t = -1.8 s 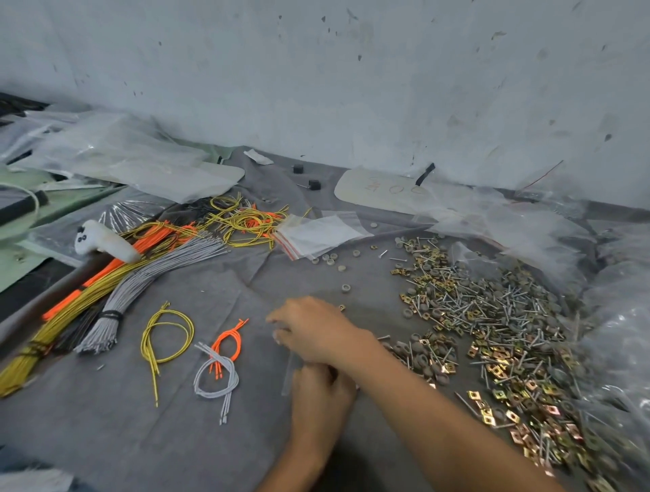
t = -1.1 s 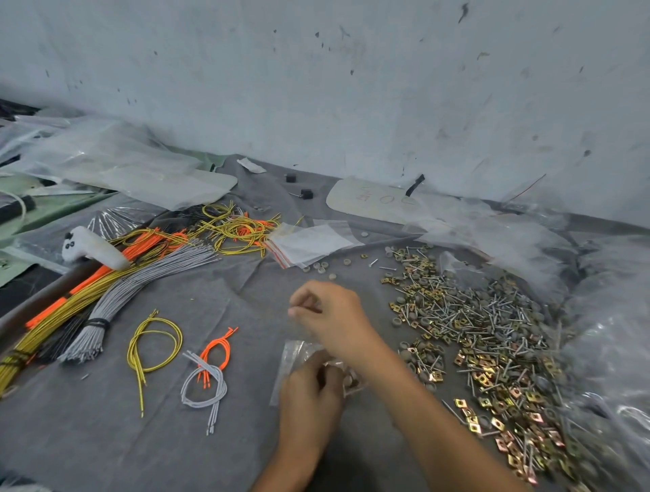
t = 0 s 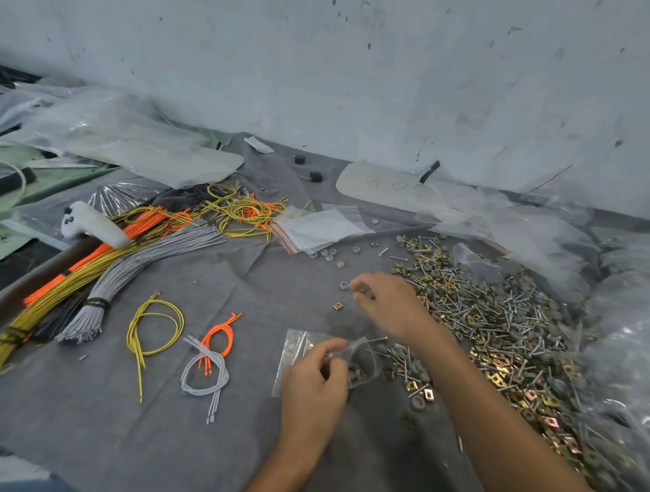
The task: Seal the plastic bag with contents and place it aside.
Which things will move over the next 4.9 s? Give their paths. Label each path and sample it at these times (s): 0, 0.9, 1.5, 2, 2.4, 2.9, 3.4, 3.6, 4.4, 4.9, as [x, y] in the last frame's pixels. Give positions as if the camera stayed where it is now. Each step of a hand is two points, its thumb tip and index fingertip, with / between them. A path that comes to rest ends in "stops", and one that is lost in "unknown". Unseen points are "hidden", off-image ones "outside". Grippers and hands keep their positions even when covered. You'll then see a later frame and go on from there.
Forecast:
round gray washer: [340, 265] [340, 265] [340, 263] [338, 267] [337, 270] [376, 291] hidden hidden hidden hidden
right hand: [355, 294]/[348, 290] [368, 366]/[366, 359] [344, 262]/[338, 261] [339, 262]/[334, 265] [340, 269]/[334, 268] [375, 292]/[377, 292] [380, 339]/[375, 339] [382, 338]/[376, 337] [376, 321]/[371, 319] [361, 367]/[355, 359]

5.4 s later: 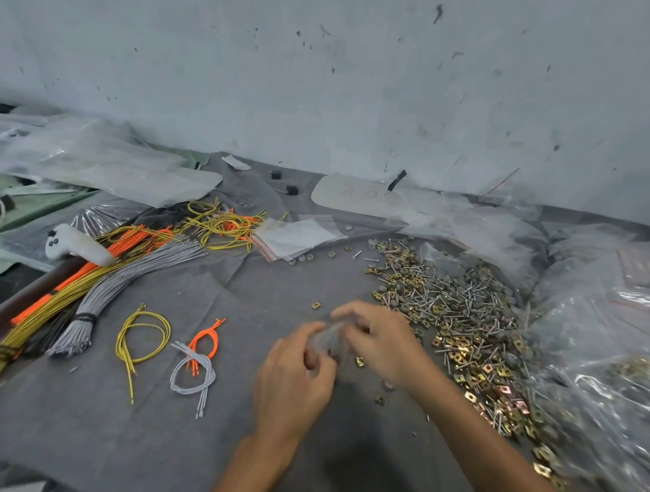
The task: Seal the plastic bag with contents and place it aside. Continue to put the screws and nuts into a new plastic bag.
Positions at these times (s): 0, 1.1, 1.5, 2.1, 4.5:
small clear zip bag with hardware: [327, 343] [373, 332] [366, 339] [357, 397] hidden
left hand: [323, 355]/[325, 329] [360, 313]/[366, 311] [355, 307]/[357, 312] [365, 346]/[363, 358] unknown
right hand: [346, 327]/[332, 317] [419, 288]/[399, 279] [377, 334]/[372, 290] [373, 352]/[374, 352] unknown

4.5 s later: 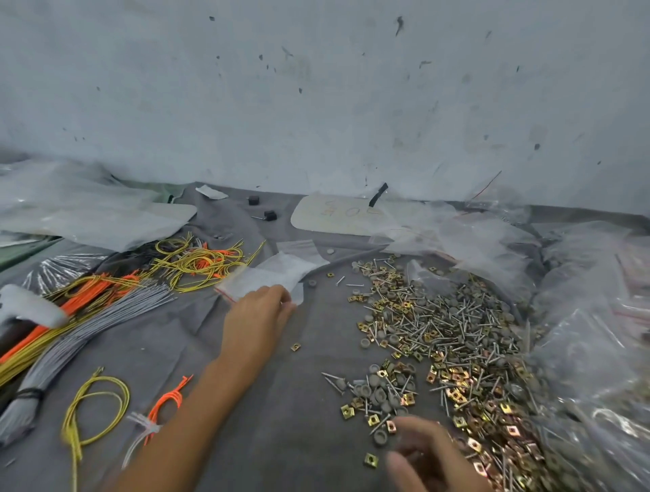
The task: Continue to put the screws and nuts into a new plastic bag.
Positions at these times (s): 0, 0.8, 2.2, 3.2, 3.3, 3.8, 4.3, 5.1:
clear zip bag with red strip: hidden [252, 444] [245, 430] [257, 406] stops
square brass clip nut: [347, 412] [347, 412] [347, 412] [345, 412] [329, 422] hidden hidden hidden

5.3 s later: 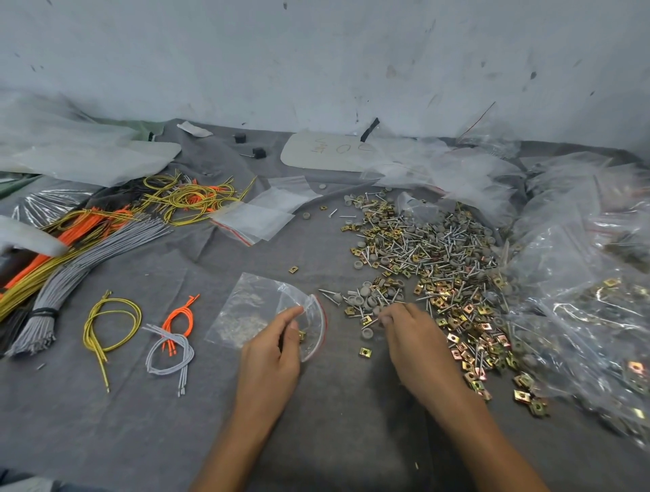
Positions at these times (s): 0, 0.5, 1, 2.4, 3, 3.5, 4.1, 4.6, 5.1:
left hand: [292, 325]/[302, 309] [291, 330]/[307, 309] [298, 335]/[295, 321] [291, 329]/[300, 310] stops
right hand: [389, 317]/[381, 321] [310, 343]/[304, 345] [331, 341]/[323, 336] [365, 311]/[362, 309] [362, 319]/[362, 315] [374, 329]/[365, 325] [372, 329]/[375, 334] [359, 326]/[358, 326] [353, 328]/[353, 325]

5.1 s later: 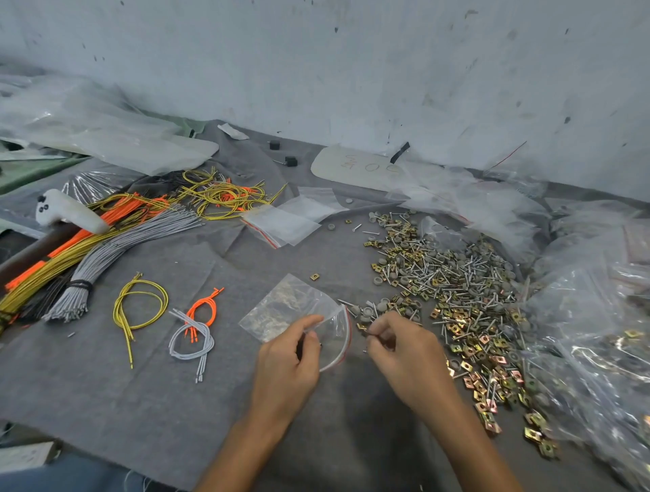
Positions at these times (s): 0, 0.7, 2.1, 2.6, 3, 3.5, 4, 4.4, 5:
square brass clip nut: [315, 276] [315, 276] [315, 276] [315, 276] [316, 299] [318, 336] hidden hidden hidden
right hand: [370, 342]/[371, 338] [355, 320]/[356, 315] [362, 335]/[344, 324] [347, 289]/[344, 288] [317, 276]/[317, 280] [323, 337]/[331, 335] [366, 311]/[374, 307] [367, 320]/[383, 317] [377, 300]/[381, 306]

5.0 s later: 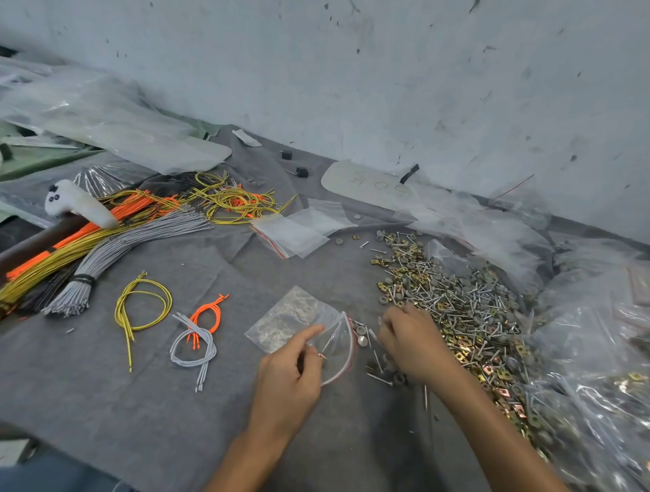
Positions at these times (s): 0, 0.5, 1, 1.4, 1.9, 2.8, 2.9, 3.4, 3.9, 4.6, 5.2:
right hand: [384, 320]/[386, 327] [369, 345]/[365, 350] [337, 339]/[339, 348] [331, 336]/[332, 340] [384, 360]/[394, 359] [390, 333]/[395, 335] [390, 330]/[386, 320] [378, 330]/[385, 331] [365, 331]/[381, 340] [369, 317]/[380, 326] [380, 321]/[380, 332]

